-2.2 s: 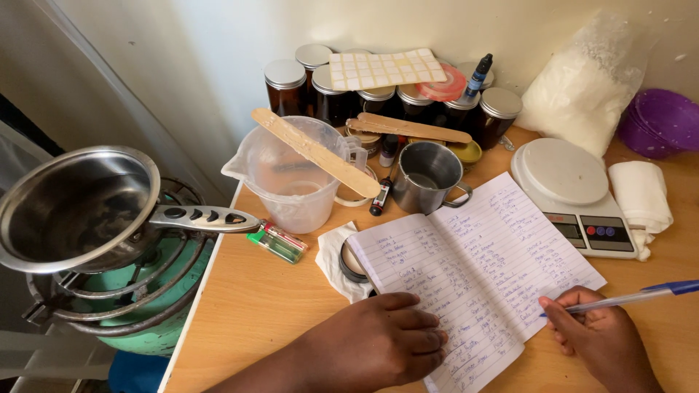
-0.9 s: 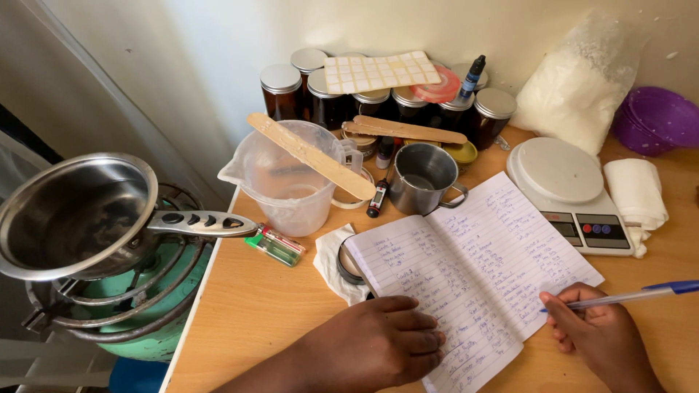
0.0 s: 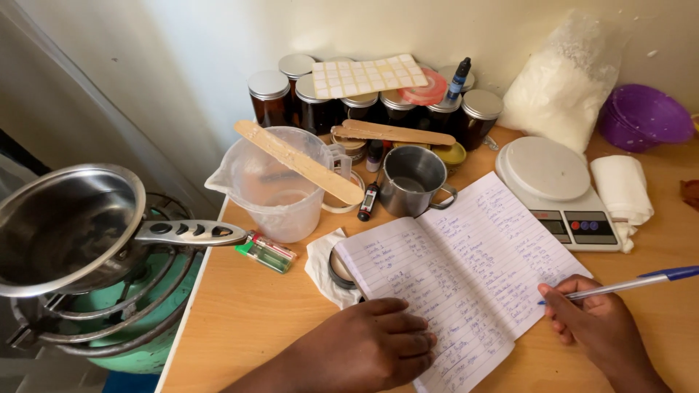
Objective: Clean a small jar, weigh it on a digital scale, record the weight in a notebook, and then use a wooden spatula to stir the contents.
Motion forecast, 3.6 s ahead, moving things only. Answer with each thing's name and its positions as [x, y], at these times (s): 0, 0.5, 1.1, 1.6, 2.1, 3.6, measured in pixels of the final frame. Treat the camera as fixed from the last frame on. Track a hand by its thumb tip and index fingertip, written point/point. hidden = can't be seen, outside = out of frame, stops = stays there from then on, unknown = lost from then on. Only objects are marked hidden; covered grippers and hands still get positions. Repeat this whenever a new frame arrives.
red exercise book: [461, 277] [461, 276] [461, 277] [461, 275] [461, 277] [470, 289]
left hand: [420, 362]/[430, 353] [419, 361]/[431, 353] [421, 362]/[428, 353] [419, 361]/[430, 351] [420, 364]/[430, 353] [443, 380]/[469, 359]
right hand: [542, 288]/[554, 304] [539, 290]/[554, 308] [539, 289]/[552, 308] [541, 286]/[555, 308] [543, 285]/[556, 306] [591, 269]/[534, 292]

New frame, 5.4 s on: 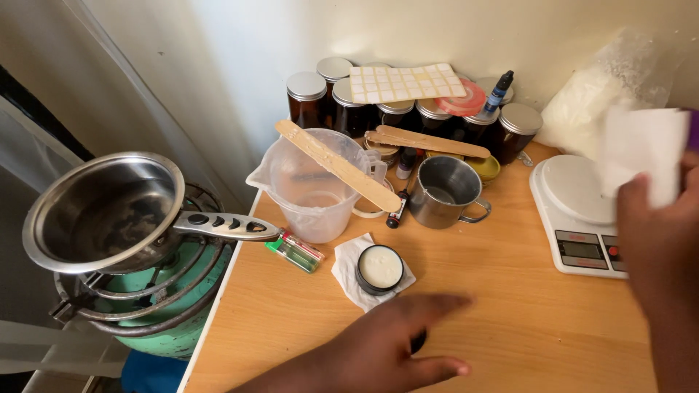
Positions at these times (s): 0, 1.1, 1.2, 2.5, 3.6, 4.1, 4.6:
folded stack of white paper napkins: [644, 153] [439, 302] [449, 302] [428, 292] [536, 197] stops
steel mug: [446, 192] [446, 192] [446, 192] [446, 192] [446, 192] [491, 214] [508, 213]
left hand: [458, 368]/[468, 302] [429, 288]/[447, 262] [435, 297]/[448, 263] [414, 275]/[443, 254] [392, 253]/[402, 244] [394, 281]/[385, 234] [397, 272]/[375, 233]
right hand: [641, 185]/[668, 164] [490, 274]/[492, 239] [499, 269]/[481, 243] [426, 326]/[443, 282] [490, 235]/[498, 200] [532, 236]/[523, 231] [407, 325]/[408, 285]

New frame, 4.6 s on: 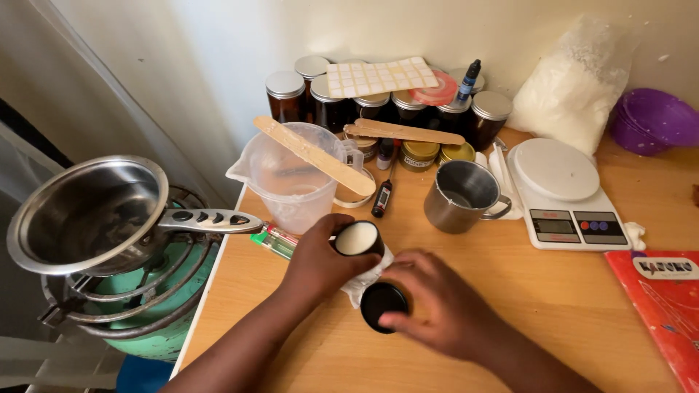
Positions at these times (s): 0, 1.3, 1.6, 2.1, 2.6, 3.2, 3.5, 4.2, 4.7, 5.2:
small black jar of white cream: [358, 242] [370, 234] [355, 225] [379, 235] [392, 244] [393, 236] [396, 237] [381, 220] [350, 211] [357, 209]
crumpled white tissue: [365, 278] [417, 314] [458, 222] [424, 293] [448, 236] [443, 272] [445, 291] [431, 326] [416, 285] [411, 300]
round black lid: [383, 307] [378, 325] [329, 350] stops
left hand: [376, 260]/[355, 224] [397, 268]/[375, 211] [392, 260]/[360, 202] [406, 274]/[380, 215] [411, 285]/[389, 226] [415, 292]/[390, 227] [413, 293]/[392, 231] [404, 270]/[371, 210] [394, 255]/[353, 201] [392, 252]/[347, 198]
right hand: [387, 309]/[386, 271] [405, 295]/[400, 282] [480, 246]/[481, 244] [427, 282]/[437, 270] [466, 249]/[462, 235] [443, 280]/[434, 265] [434, 261]/[431, 271] [432, 289]/[419, 285] [447, 302]/[435, 297] [450, 271]/[450, 279]

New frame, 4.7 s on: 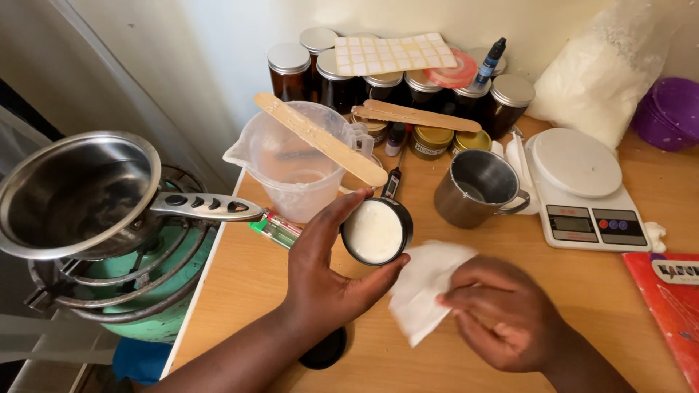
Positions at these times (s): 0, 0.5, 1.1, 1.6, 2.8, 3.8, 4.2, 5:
small black jar of white cream: [376, 230] [372, 226] [428, 280] [425, 278] [431, 278] stops
crumpled white tissue: [426, 286] [414, 295] [417, 281] stops
wide wooden spatula: [321, 139] [321, 139] [321, 139] [320, 139] [536, 233] [547, 238] [534, 239] [556, 242]
left hand: [404, 255]/[361, 194] [401, 251]/[355, 190] [432, 316]/[433, 243] [431, 311]/[432, 260] [429, 314]/[430, 254] [434, 317]/[435, 255] [433, 316]/[435, 256] [428, 313]/[433, 258]
right hand: [459, 306]/[446, 301] [458, 268]/[458, 275] [477, 280]/[480, 287] [374, 184]/[378, 186] [619, 195]/[602, 183] [599, 218]/[614, 207] [585, 216]/[597, 208] [606, 219]/[621, 211]

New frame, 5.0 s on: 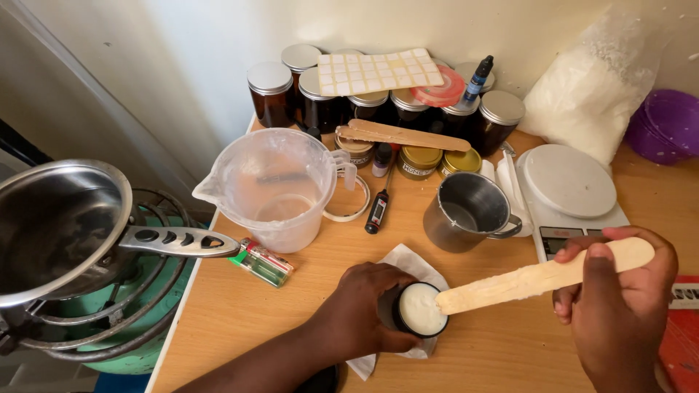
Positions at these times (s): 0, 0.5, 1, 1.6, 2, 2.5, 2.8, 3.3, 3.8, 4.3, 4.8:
wide wooden spatula: [545, 277] [515, 276] [537, 274] [500, 272] [537, 272] [500, 273] [516, 269] [517, 271] [534, 272] [491, 275] [544, 274]
right hand: [597, 246]/[612, 238] [560, 243]/[574, 235] [582, 242]/[594, 235] [545, 243]/[551, 239] [587, 243]/[601, 238] [539, 245]/[546, 241] [560, 243]/[568, 237] [560, 241]/[572, 237] [579, 240]/[592, 237] [533, 247]/[540, 242] [594, 244]/[609, 238]

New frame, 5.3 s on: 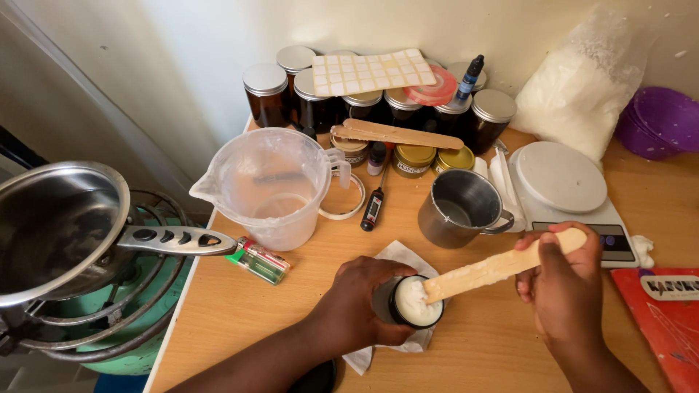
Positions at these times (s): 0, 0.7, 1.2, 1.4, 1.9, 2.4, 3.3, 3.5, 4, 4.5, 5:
wide wooden spatula: [505, 264] [532, 264] [518, 266] [497, 268] [529, 266] [509, 263] [507, 262] [491, 265] [517, 260] [536, 264] [509, 265]
right hand: [545, 237]/[556, 233] [583, 236]/[594, 229] [560, 237]/[572, 232] [535, 240]/[544, 236] [578, 234]/[589, 230] [553, 236]/[566, 231] [550, 235]/[564, 230] [528, 238]/[534, 236] [560, 235]/[573, 231] [579, 240]/[596, 234] [552, 240]/[563, 235]

